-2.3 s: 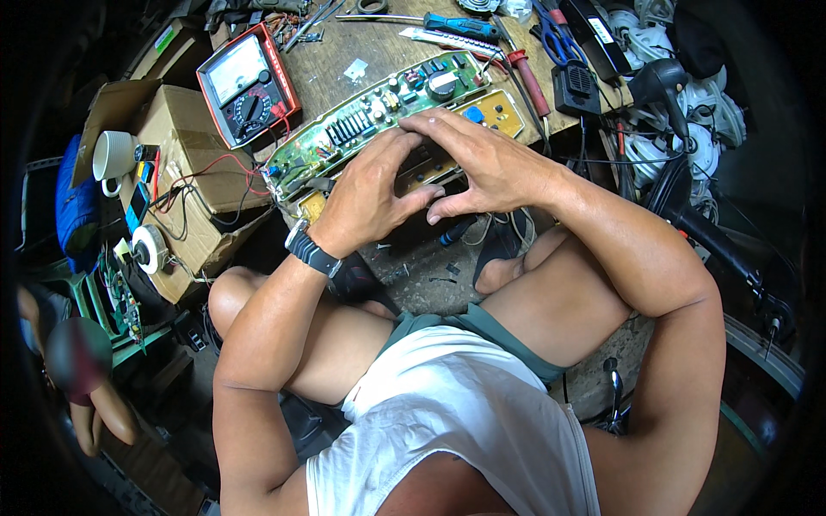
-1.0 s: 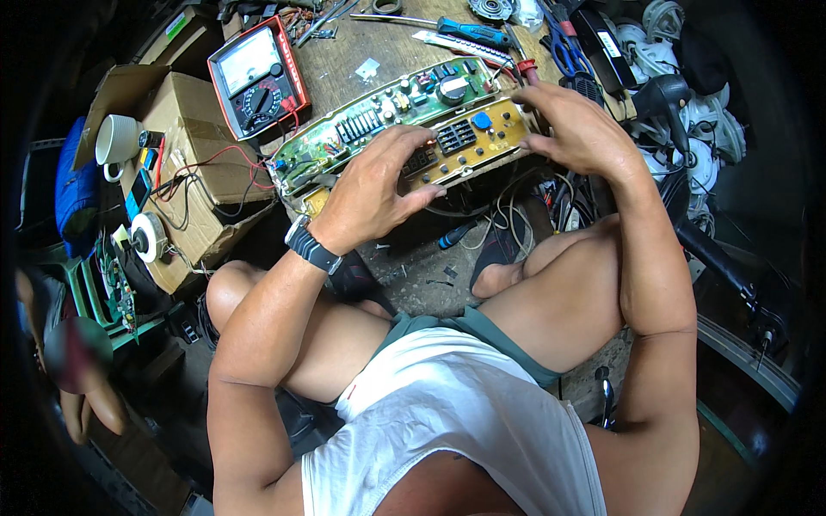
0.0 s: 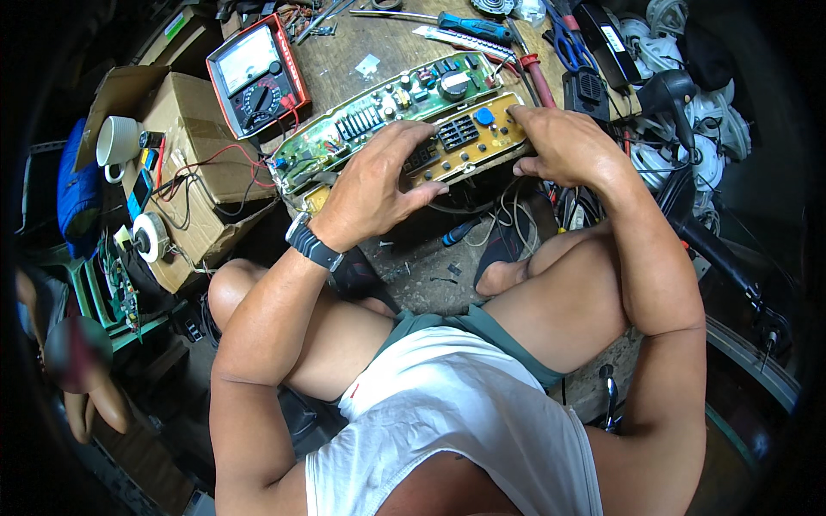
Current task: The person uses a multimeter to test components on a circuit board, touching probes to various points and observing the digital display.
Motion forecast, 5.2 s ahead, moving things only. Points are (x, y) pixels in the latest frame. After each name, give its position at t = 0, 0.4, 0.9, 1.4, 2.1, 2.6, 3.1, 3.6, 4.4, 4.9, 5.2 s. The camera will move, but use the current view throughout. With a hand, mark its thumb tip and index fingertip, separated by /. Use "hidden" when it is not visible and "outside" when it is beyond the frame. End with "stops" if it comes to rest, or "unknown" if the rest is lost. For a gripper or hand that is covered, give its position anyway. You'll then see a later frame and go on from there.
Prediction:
right hand: (522, 164)/(524, 123) (528, 169)/(526, 117) (527, 171)/(525, 120) (527, 173)/(528, 124) (537, 198)/(519, 131) (532, 199)/(514, 133) (487, 176)/(464, 104) (475, 181)/(451, 109) (466, 199)/(438, 118) (435, 207)/(413, 119) (436, 207)/(413, 116)

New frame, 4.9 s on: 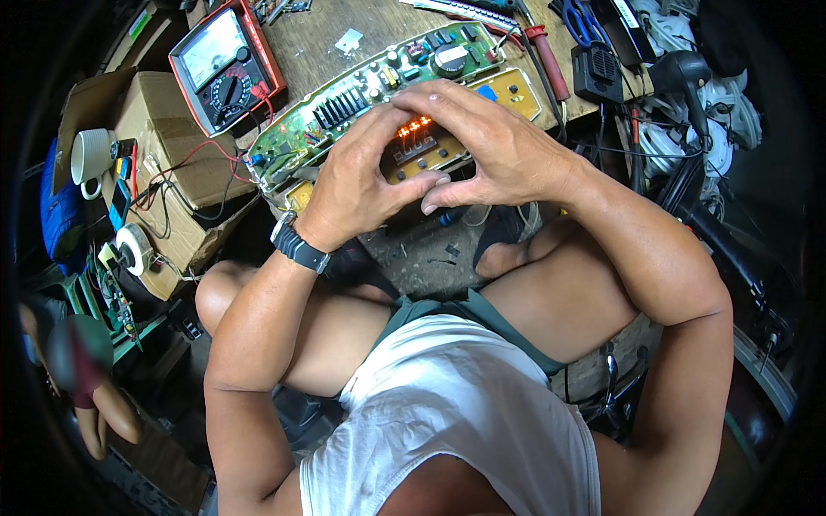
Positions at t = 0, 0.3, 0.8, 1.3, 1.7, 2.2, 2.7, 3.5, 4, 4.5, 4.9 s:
left hand: (431, 180)/(413, 110) (431, 183)/(418, 112) (435, 183)/(421, 111) stops
right hand: (430, 199)/(402, 102) (432, 199)/(401, 98) (433, 198)/(404, 96) (537, 160)/(529, 85) (531, 159)/(531, 100) (527, 160)/(533, 106) (529, 168)/(533, 114) (525, 213)/(493, 138) (527, 214)/(497, 131) (524, 211)/(494, 131) (519, 185)/(507, 124)

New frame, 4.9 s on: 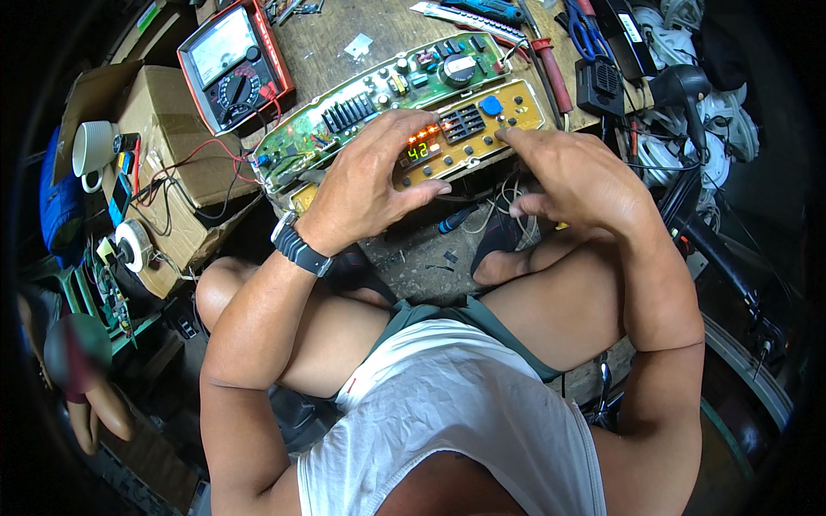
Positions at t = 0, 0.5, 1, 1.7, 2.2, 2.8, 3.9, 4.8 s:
right hand: (521, 195)/(512, 135) (504, 150)/(509, 90) (505, 143)/(511, 88) (520, 130)/(520, 89) (503, 137)/(518, 86) (517, 128)/(523, 83) (432, 207)/(413, 111) (436, 203)/(415, 105)

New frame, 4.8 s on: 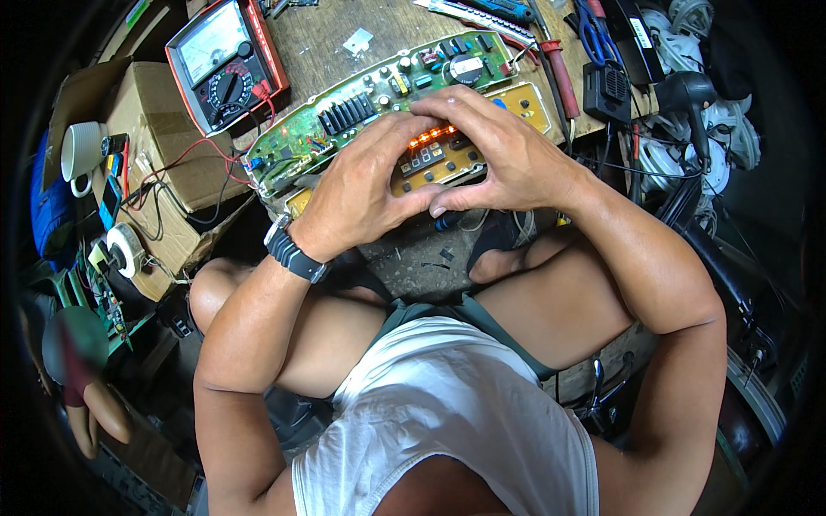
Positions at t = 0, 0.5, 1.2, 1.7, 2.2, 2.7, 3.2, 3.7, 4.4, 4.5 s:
left hand: (435, 194)/(430, 124) (434, 192)/(428, 125) (448, 193)/(433, 119) (452, 206)/(437, 122) (444, 206)/(435, 122) (430, 201)/(429, 125) (405, 211)/(405, 146) (358, 312)/(358, 266) (359, 305)/(349, 261) (359, 305)/(349, 261)
right hand: (437, 210)/(418, 108) (436, 208)/(419, 109) (445, 196)/(414, 104) (444, 208)/(415, 104) (506, 150)/(489, 89) (524, 102)/(537, 96) (521, 101)/(537, 92) (521, 111)/(535, 91) (530, 120)/(545, 99) (529, 120)/(545, 99)

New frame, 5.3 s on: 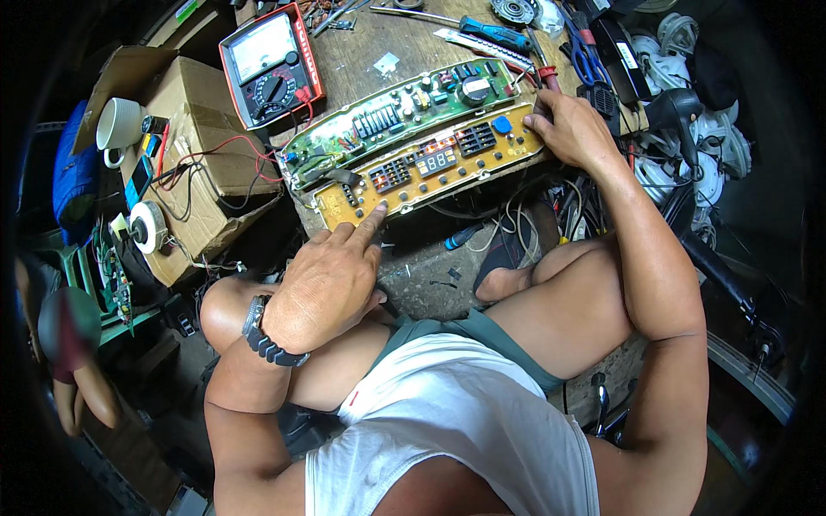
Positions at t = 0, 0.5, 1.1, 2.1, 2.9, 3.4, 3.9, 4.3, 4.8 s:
left hand: (368, 299)/(363, 258) (365, 295)/(365, 256) (378, 276)/(376, 232) (417, 213)/(421, 146) (414, 145)/(429, 139) (402, 137)/(427, 135) (392, 123)/(431, 132) (391, 120)/(432, 133) (396, 126)/(431, 131)
right hand: (526, 121)/(541, 110) (527, 124)/(539, 111) (524, 127)/(535, 111) (524, 126)/(531, 114) (476, 251)/(465, 224) (453, 261)/(417, 206) (450, 257)/(408, 205) (442, 244)/(399, 211) (440, 243)/(395, 215)

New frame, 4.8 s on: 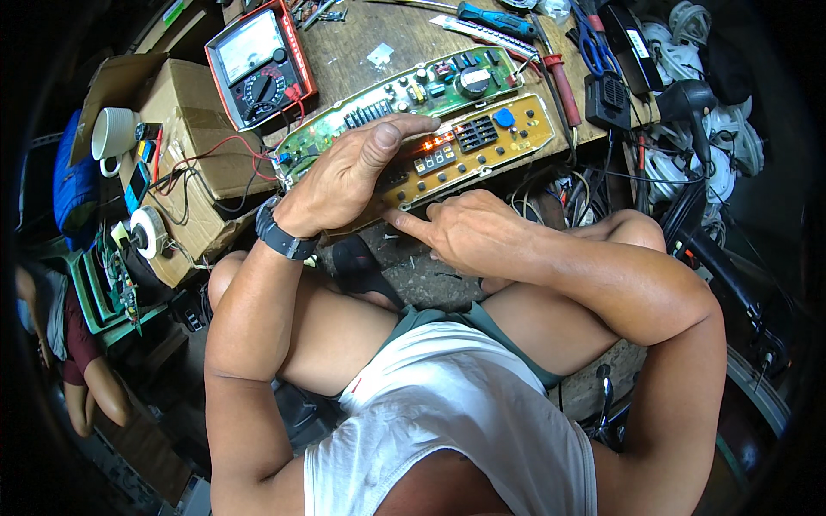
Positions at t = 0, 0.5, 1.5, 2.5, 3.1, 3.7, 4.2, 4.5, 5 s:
left hand: (386, 128)/(429, 126) (392, 130)/(431, 126) (444, 201)/(449, 136) (403, 120)/(443, 125) (428, 116)/(465, 133) (431, 122)/(466, 135) (424, 113)/(465, 134) stops
right hand: (441, 241)/(395, 212) (439, 247)/(395, 210) (434, 241)/(417, 231) (439, 251)/(402, 213) (432, 235)/(406, 216) (436, 240)/(402, 219) (438, 237)/(402, 215) (438, 238)/(401, 217) (548, 191)/(555, 134)

